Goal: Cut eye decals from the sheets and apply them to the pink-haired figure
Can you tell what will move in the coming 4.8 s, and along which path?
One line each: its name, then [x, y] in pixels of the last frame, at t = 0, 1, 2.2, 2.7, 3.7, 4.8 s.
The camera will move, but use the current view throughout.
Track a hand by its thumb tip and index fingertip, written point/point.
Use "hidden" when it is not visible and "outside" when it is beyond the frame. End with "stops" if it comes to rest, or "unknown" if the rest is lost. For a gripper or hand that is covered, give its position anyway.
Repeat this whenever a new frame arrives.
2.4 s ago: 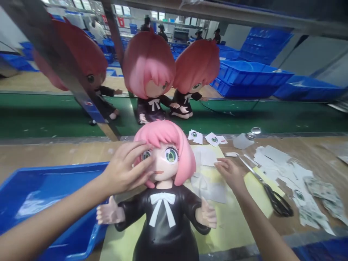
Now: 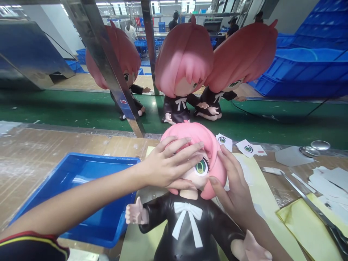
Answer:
pink-haired figure in black dress: [188, 201] [187, 201] [193, 209] [203, 227] [206, 232] [206, 232]
green eye decal: [202, 167] [202, 167] [202, 167] [202, 167] [207, 181] hidden
left hand: [196, 190]/[201, 157] [195, 191]/[199, 159] [155, 201]/[159, 230] [198, 227]/[200, 206] [230, 226]/[219, 184] [226, 223]/[219, 197]
right hand: [212, 176]/[219, 151] [211, 176]/[219, 152] [219, 183]/[229, 160] [228, 195]/[234, 170] [220, 195]/[231, 168] [221, 194]/[233, 167]

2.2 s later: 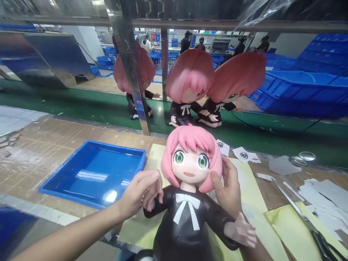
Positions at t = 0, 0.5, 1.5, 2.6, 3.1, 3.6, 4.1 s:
pink-haired figure in black dress: [188, 193] [195, 206] [195, 203] [196, 203] [192, 203] [188, 202] [184, 199]
green eye decal: [203, 162] [203, 162] [202, 175] hidden [202, 171] [201, 169] [194, 166]
left hand: [160, 172]/[161, 194] [189, 184]/[192, 176] [213, 195]/[209, 168] [211, 196]/[209, 178] [190, 184]/[189, 177] [199, 187]/[198, 176] [194, 182]/[194, 168]
right hand: [211, 172]/[221, 156] [217, 183]/[225, 165] [211, 182]/[223, 162] [212, 182]/[224, 161] [212, 178]/[224, 158] [209, 176]/[213, 157] [203, 176]/[209, 157]

